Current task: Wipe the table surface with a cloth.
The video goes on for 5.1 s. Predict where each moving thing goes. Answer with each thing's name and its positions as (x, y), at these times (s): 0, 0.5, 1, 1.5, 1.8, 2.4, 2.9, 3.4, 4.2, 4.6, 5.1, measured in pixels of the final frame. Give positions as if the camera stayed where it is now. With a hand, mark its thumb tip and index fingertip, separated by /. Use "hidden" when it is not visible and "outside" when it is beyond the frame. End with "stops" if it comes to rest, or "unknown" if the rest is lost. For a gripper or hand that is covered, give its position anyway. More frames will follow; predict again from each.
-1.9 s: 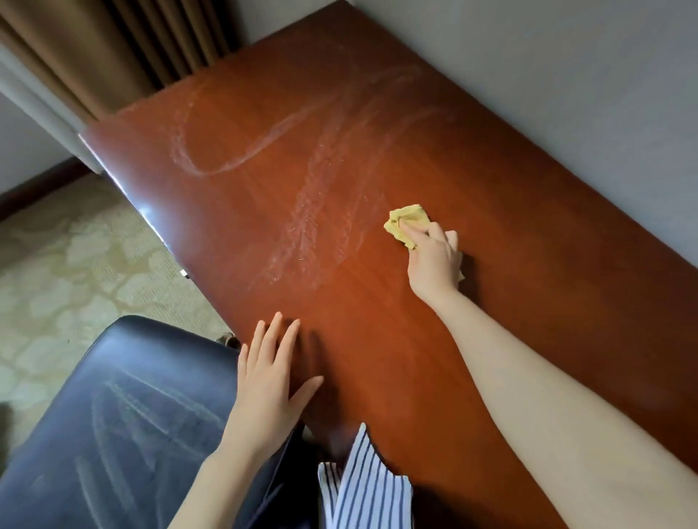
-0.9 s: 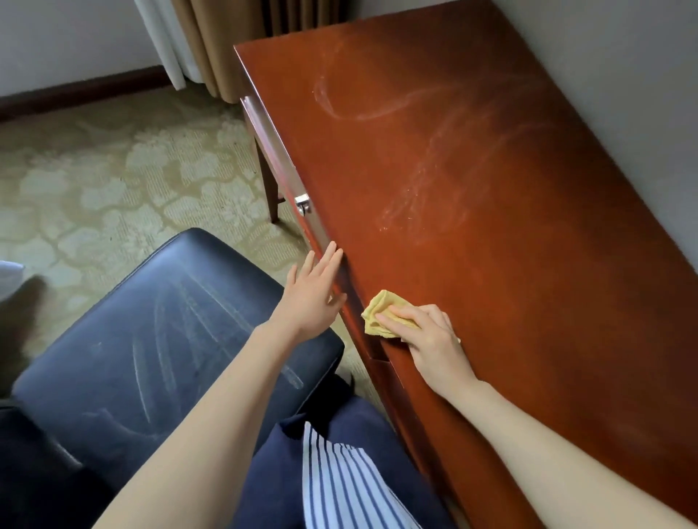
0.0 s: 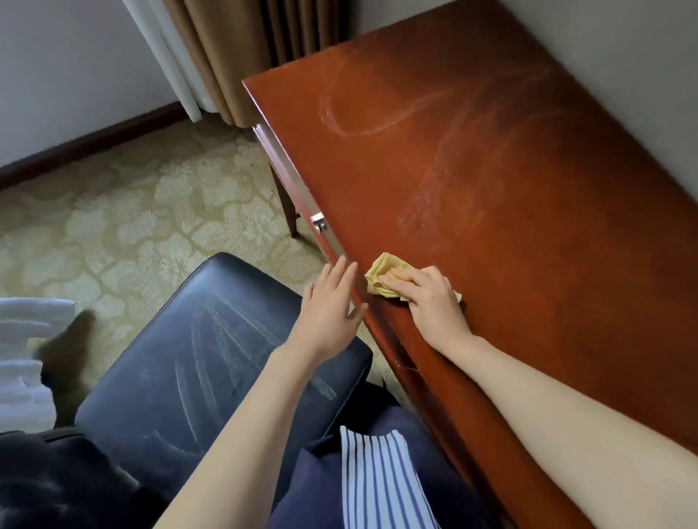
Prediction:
yellow cloth: (389, 276) (469, 407) (600, 413) (629, 386) (590, 365) (540, 242) (485, 220) (387, 223) (551, 160) (492, 172) (389, 196)
left hand: (363, 298)/(352, 256) (441, 351)/(448, 306) (495, 362)/(509, 315) (494, 364)/(507, 319) (489, 331)/(506, 288) (476, 217)/(497, 181) (436, 184)/(473, 158) (398, 197)/(462, 132) (388, 198)/(442, 131) (392, 181)/(441, 137) (381, 170)/(441, 136)
right hand: (409, 294)/(383, 276) (481, 436)/(460, 407) (570, 431)/(562, 403) (629, 418)/(628, 386) (588, 403)/(593, 372) (543, 264)/(542, 239) (482, 243)/(486, 218) (363, 223)/(367, 224) (557, 176)/(556, 159) (489, 190)/(491, 170) (379, 212)/(382, 196)

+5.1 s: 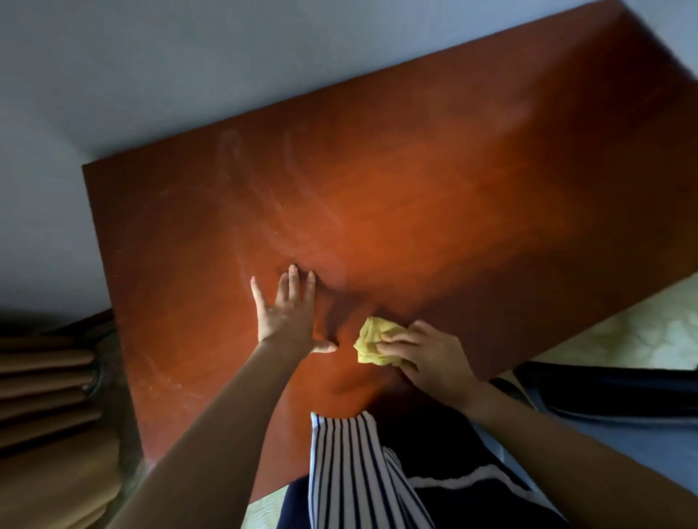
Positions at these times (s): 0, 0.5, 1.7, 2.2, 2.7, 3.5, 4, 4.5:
yellow cloth: (380, 341) (463, 248) (379, 383) (481, 320) (443, 306) (215, 462) (243, 480) (227, 387)
left hand: (337, 342)/(308, 265) (363, 346)/(324, 283) (350, 399)/(332, 313) (353, 405)/(331, 313) (330, 388)/(311, 313) (227, 497)/(124, 498) (219, 521)/(144, 516) outside/(150, 509)
right hand: (399, 358)/(379, 350) (488, 264)/(465, 251) (394, 412)/(377, 399) (509, 339)/(484, 318) (461, 328)/(444, 306) (231, 445)/(210, 467) (272, 450)/(246, 486) (250, 389)/(225, 386)

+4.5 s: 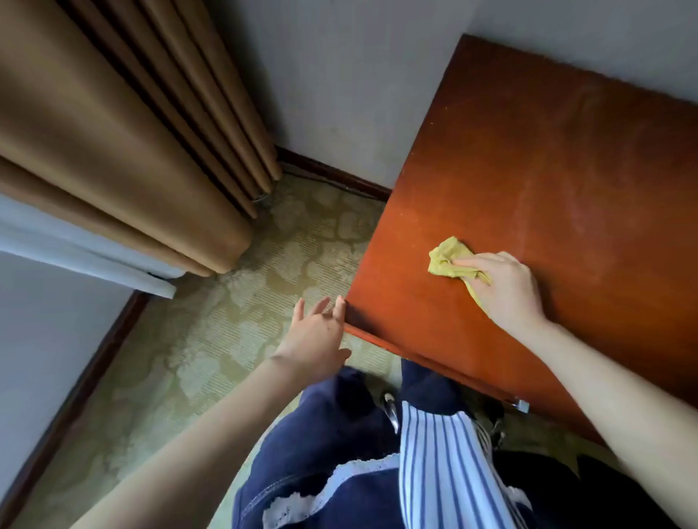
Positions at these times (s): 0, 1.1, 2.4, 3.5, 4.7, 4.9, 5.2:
yellow cloth: (455, 262) (584, 382) (384, 284) (350, 284) (507, 207) (506, 193) (487, 243)
left hand: (350, 344)/(339, 287) (389, 326)/(380, 241) (358, 302)/(351, 219) (326, 286)/(309, 222) (441, 285)/(403, 202) stops
right hand: (469, 278)/(454, 259) (584, 414)/(583, 384) (394, 296)/(381, 297) (372, 315)/(348, 299) (527, 227)/(510, 209) (527, 209)/(505, 191) (504, 261)/(482, 244)

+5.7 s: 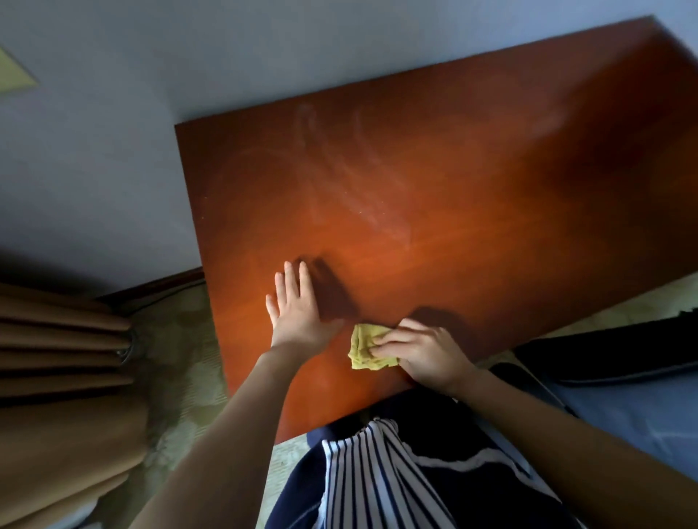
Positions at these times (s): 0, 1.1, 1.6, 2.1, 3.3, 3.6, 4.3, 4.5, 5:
yellow cloth: (373, 347) (369, 203) (409, 257) (403, 151) (329, 195) (309, 206) (349, 246) (390, 245) (390, 157)
left hand: (343, 317)/(299, 260) (380, 285)/(291, 237) (380, 287)/(295, 243) (379, 284)/(291, 239) (381, 286)/(291, 237) (378, 287)/(292, 239) (374, 283)/(295, 239) (347, 269)/(299, 241) (351, 213)/(293, 183)
right hand: (401, 356)/(375, 359) (383, 212)/(364, 207) (426, 258)/(409, 260) (422, 157)/(405, 148) unknown

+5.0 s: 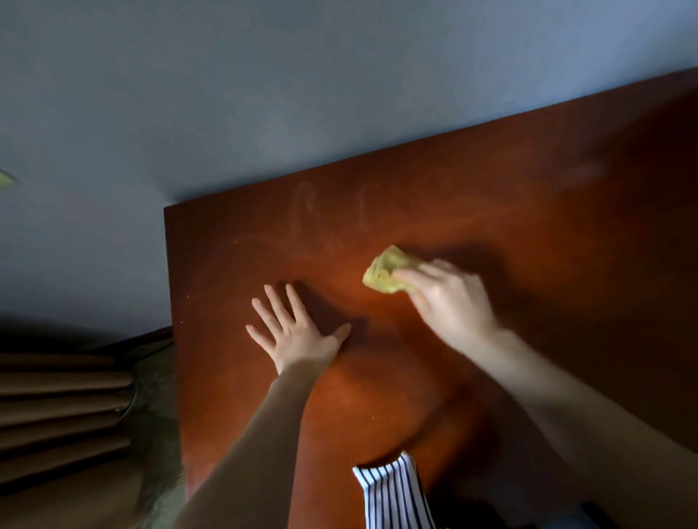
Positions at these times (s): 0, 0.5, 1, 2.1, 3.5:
yellow cloth: (392, 270) (383, 286) (377, 162) (431, 211) (348, 246)
left hand: (348, 320)/(283, 283) (362, 332)/(280, 282) stops
right hand: (413, 292)/(398, 276) (399, 314)/(382, 295) (371, 175)/(369, 165) (441, 236)/(433, 218) (369, 270)/(352, 255)

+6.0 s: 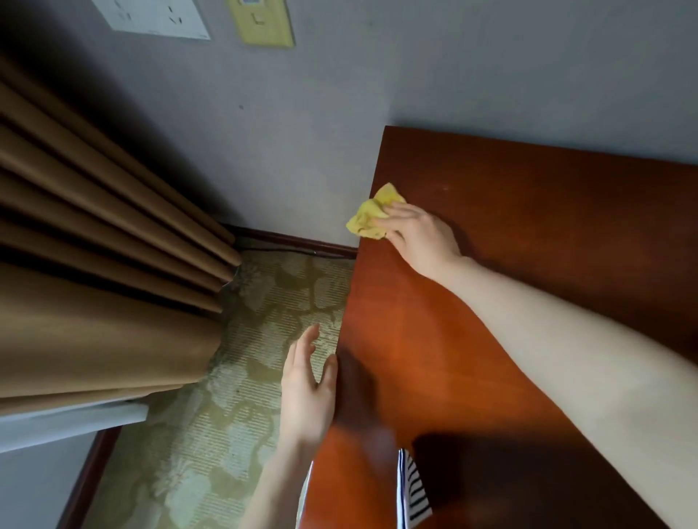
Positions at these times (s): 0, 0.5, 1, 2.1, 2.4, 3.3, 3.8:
yellow cloth: (376, 214) (345, 318) (435, 327) (397, 220) (466, 203) (363, 188) (449, 207)
left hand: (329, 356)/(320, 325) (292, 346)/(292, 312) (354, 259)/(330, 248) (361, 240)/(353, 245) (362, 240)/(349, 235) (364, 241)/(349, 243) (361, 242)/(353, 245)
right hand: (389, 228)/(372, 217) (354, 348)/(339, 333) (457, 353)/(433, 332) (410, 246)/(396, 229) (477, 229)/(464, 210) (364, 208)/(352, 200) (456, 236)/(445, 213)

